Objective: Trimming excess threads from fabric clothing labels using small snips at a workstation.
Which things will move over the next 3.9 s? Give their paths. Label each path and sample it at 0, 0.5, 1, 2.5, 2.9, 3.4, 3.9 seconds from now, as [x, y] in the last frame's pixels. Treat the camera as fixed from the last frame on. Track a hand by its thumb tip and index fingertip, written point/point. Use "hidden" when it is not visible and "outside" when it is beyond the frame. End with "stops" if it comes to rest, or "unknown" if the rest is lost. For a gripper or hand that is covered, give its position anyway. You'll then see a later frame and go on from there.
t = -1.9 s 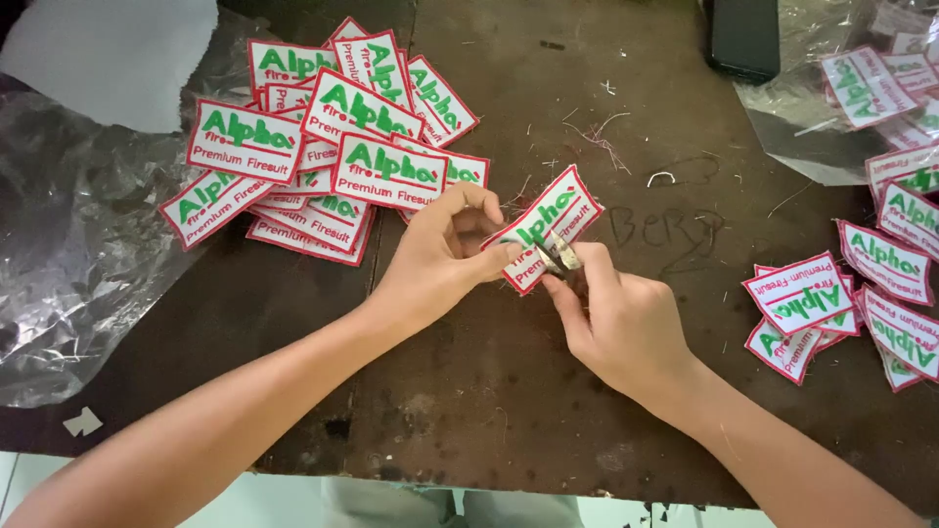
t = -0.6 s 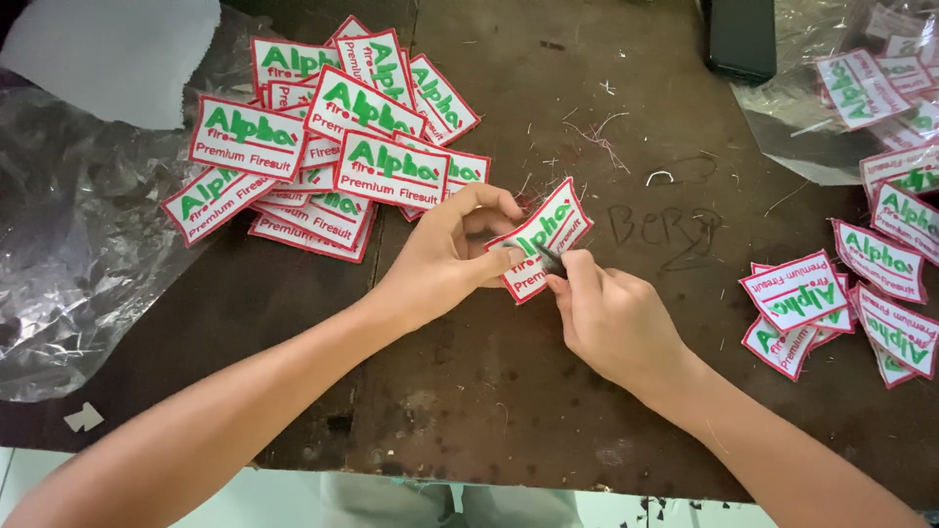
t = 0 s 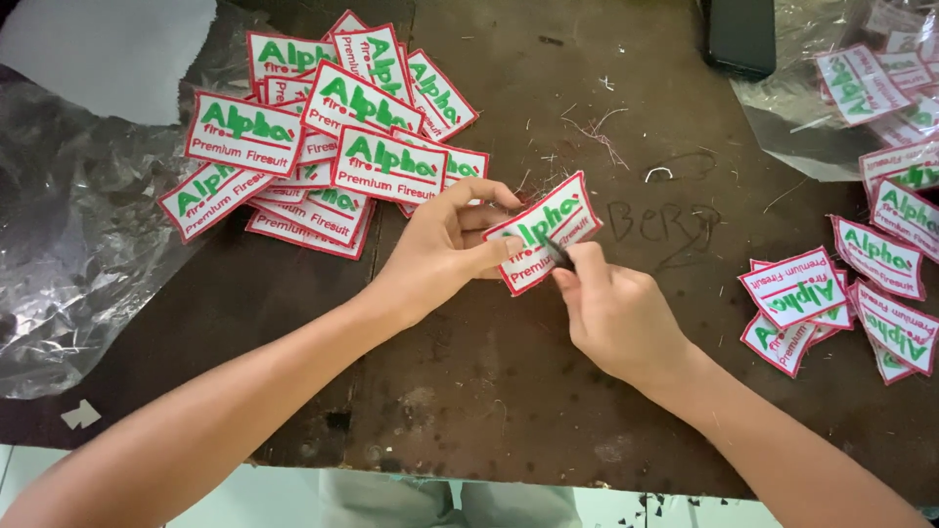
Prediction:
left hand: [523, 246]/[520, 202] [517, 230]/[520, 198] [512, 229]/[513, 197] [519, 242]/[528, 212] [514, 241]/[524, 220] stops
right hand: [561, 276]/[574, 267] [554, 277]/[576, 253] [552, 279]/[572, 258] [557, 273]/[586, 252] [554, 275]/[580, 255] [552, 276]/[577, 256] [554, 280]/[574, 261]

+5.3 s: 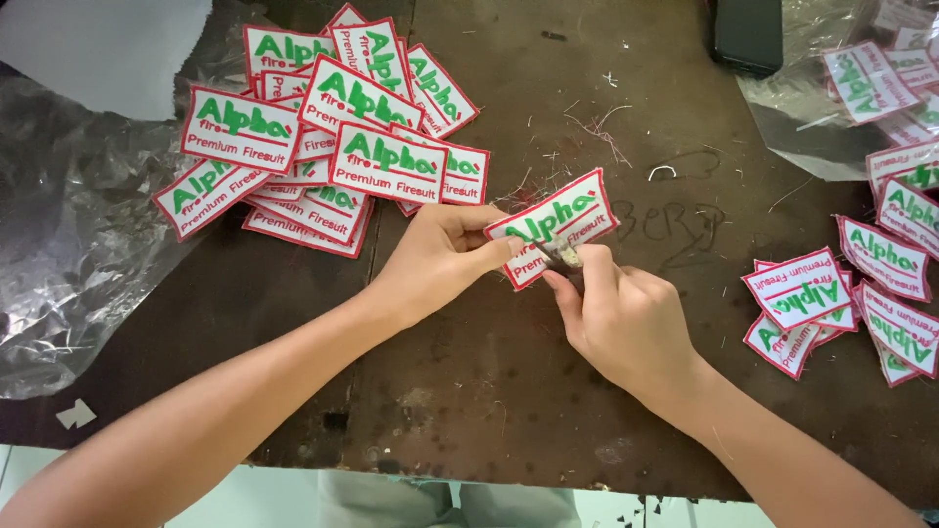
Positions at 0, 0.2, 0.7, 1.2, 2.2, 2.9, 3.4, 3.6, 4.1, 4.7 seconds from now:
red-bordered Alpha fabric label: [550, 229] [544, 229] [543, 232] [548, 230] [511, 251] [509, 250] [509, 242] stops
small yellow-handled thread snips: [563, 258] [557, 258] [554, 258] [636, 233] [706, 207] [617, 255] [612, 244] [601, 231] [582, 250] [578, 248]
left hand: [518, 244]/[531, 230] [517, 243]/[533, 233] [518, 238]/[534, 233] [511, 231]/[527, 222] [521, 252]/[524, 215] [526, 251]/[524, 221] [519, 243]/[520, 213] [515, 235]/[517, 205] [517, 235]/[523, 211] [518, 237]/[521, 214]
right hand: [551, 275]/[584, 266] [558, 277]/[577, 270] [556, 279]/[575, 271] [598, 239]/[622, 204] [656, 197]/[660, 189] [571, 252]/[568, 258] [590, 247]/[605, 243] [598, 244]/[605, 258] [588, 251]/[586, 283] [590, 247]/[586, 287]

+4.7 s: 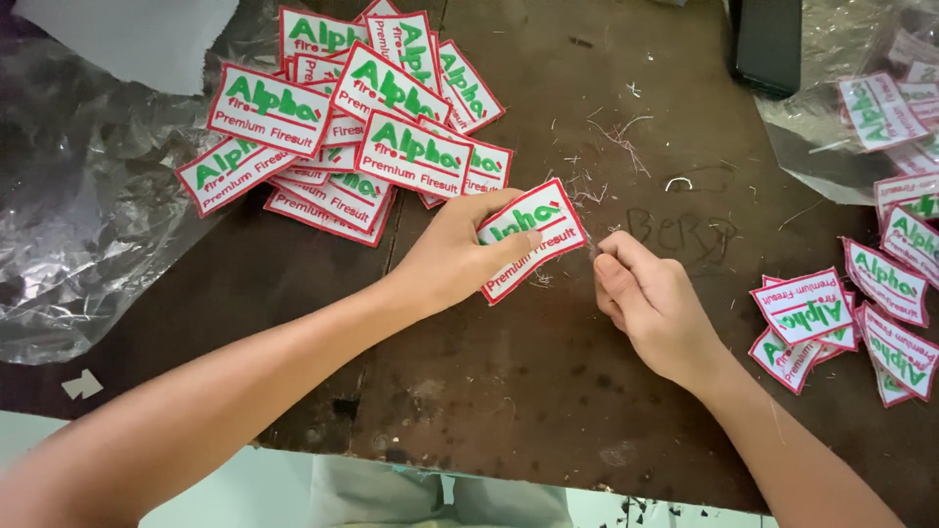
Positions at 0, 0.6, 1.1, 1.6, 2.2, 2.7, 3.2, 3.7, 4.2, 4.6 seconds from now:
red-bordered Alpha fabric label: [530, 239] [529, 238] [530, 237] [530, 239] [526, 256] [524, 267] stops
left hand: [538, 239]/[540, 216] [540, 235]/[542, 210] [538, 236]/[539, 214] [536, 238]/[539, 216] [541, 255]/[546, 224] [538, 270]/[545, 237] [542, 274]/[552, 243] [529, 268]/[551, 264] [527, 269]/[521, 282] [525, 266]/[533, 279]
right hand: [608, 253]/[601, 292] [607, 251]/[604, 291] [615, 244]/[602, 286] [605, 253]/[602, 293] [597, 262]/[618, 225] [601, 253]/[606, 234] [599, 257]/[602, 242] [597, 260]/[604, 253] [608, 245]/[614, 262] [611, 250]/[613, 258]

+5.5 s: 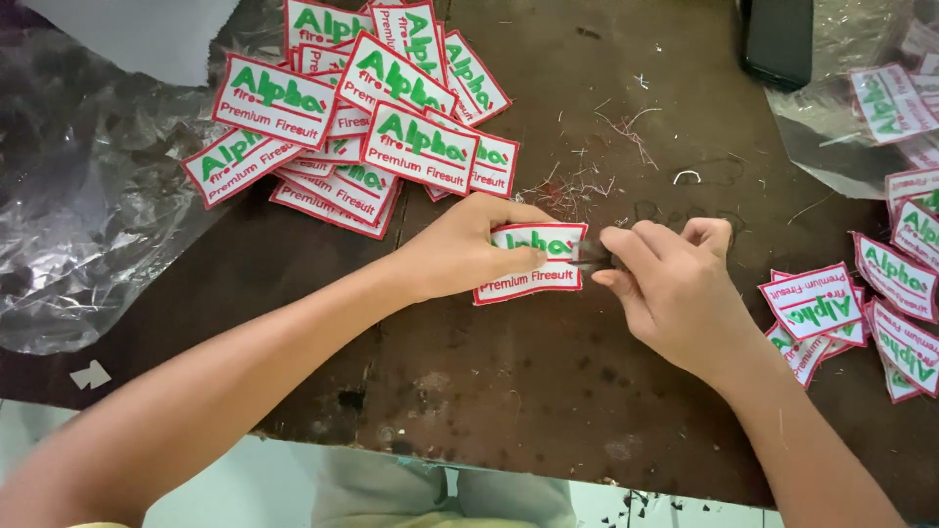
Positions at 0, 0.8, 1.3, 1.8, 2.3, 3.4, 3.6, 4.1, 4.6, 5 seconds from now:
red-bordered Alpha fabric label: [530, 261] [532, 250] [533, 256] [533, 255] [531, 260] [532, 259] [532, 258] [533, 254] [574, 242] [609, 208]
small yellow-handled thread snips: [596, 254] [612, 260] [593, 265] [609, 248] [602, 243] [592, 245] [591, 247] [629, 236] [663, 244] [704, 218]
left hand: [557, 257]/[563, 225] [542, 240]/[570, 218] [546, 247]/[574, 232] [544, 248]/[567, 233] [545, 251]/[561, 243] [552, 247]/[559, 225] [551, 249]/[558, 227] [543, 232]/[555, 229] [556, 277]/[564, 231] [558, 277]/[572, 229]
right hand: [600, 269]/[604, 241] [623, 261]/[630, 257] [611, 260]/[615, 264] [619, 242]/[631, 243] [614, 234]/[627, 237] [602, 255]/[609, 237] [609, 244]/[612, 245] [618, 249]/[632, 231] [622, 226]/[624, 263] [671, 197]/[652, 231]

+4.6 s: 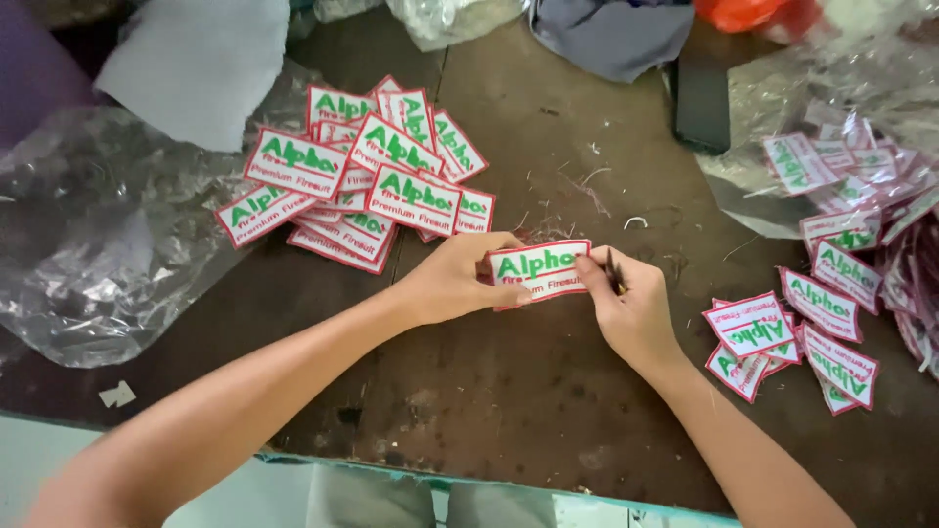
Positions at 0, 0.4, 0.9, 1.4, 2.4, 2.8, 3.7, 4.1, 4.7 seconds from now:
red-bordered Alpha fabric label: [541, 273] [565, 244] [548, 238] [395, 207] [384, 207] stops
red-bordered Alpha fabric label: [748, 326] [748, 326] [748, 326] [748, 326] [524, 223] [576, 214] [524, 241] [528, 259] [541, 274]
small yellow-handled thread snips: [615, 274] [646, 252] [732, 231] [783, 253] [606, 250] [638, 258] [624, 261] [570, 280] [557, 285]
left hand: [527, 301]/[533, 265] [529, 301]/[539, 262] [513, 249]/[516, 257] [360, 147]/[325, 163] [545, 272]/[543, 262] [547, 265]/[538, 254] [495, 262]/[496, 252] [498, 258]/[505, 238] [520, 260]/[521, 252]
right hand: [581, 260]/[585, 291] [619, 236]/[606, 264] [703, 207]/[679, 229] [745, 288]/[750, 285] [557, 257]/[566, 249] [576, 262]/[592, 265] [598, 271]/[641, 248] [568, 291]/[594, 273] [558, 292]/[577, 286]

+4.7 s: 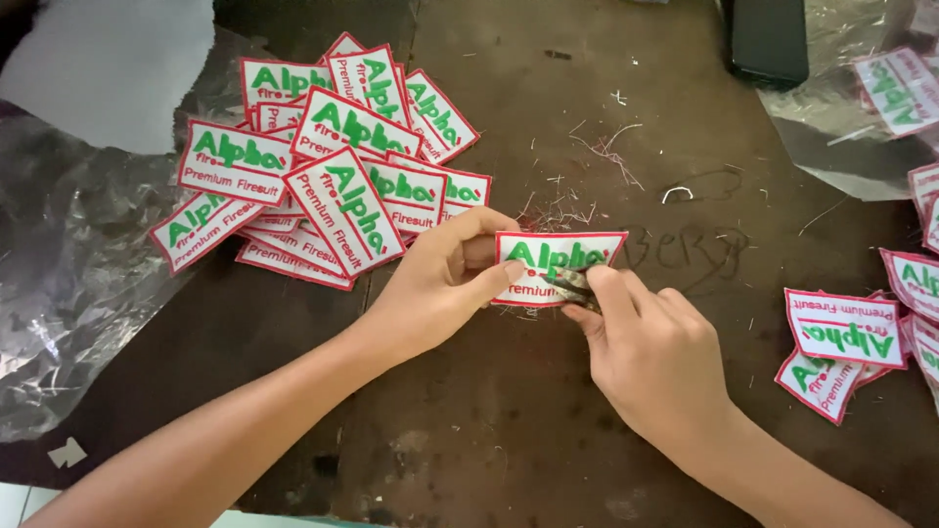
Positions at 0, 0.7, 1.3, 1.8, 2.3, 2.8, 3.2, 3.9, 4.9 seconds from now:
red-bordered Alpha fabric label: [558, 267] [559, 242] [576, 263] [582, 261] [584, 248] [582, 258] [589, 266] [580, 246] [581, 258]
small yellow-handled thread snips: [575, 287] [598, 279] [569, 294] [571, 292] [580, 279] stops
left hand: [522, 266]/[523, 253] [501, 242]/[520, 226] [518, 260]/[520, 266] [530, 292]/[539, 272] [523, 265]/[533, 249] [521, 268]/[534, 252] [530, 299]/[543, 271] [518, 275]/[532, 247] [524, 285]/[540, 245]
right hand: [577, 297]/[601, 288] [594, 305]/[620, 273] [580, 319]/[595, 294] [579, 308]/[592, 299] [588, 293]/[608, 283] [573, 298]/[594, 281] [574, 306]/[597, 282] [582, 292]/[603, 278] [564, 305]/[594, 273]

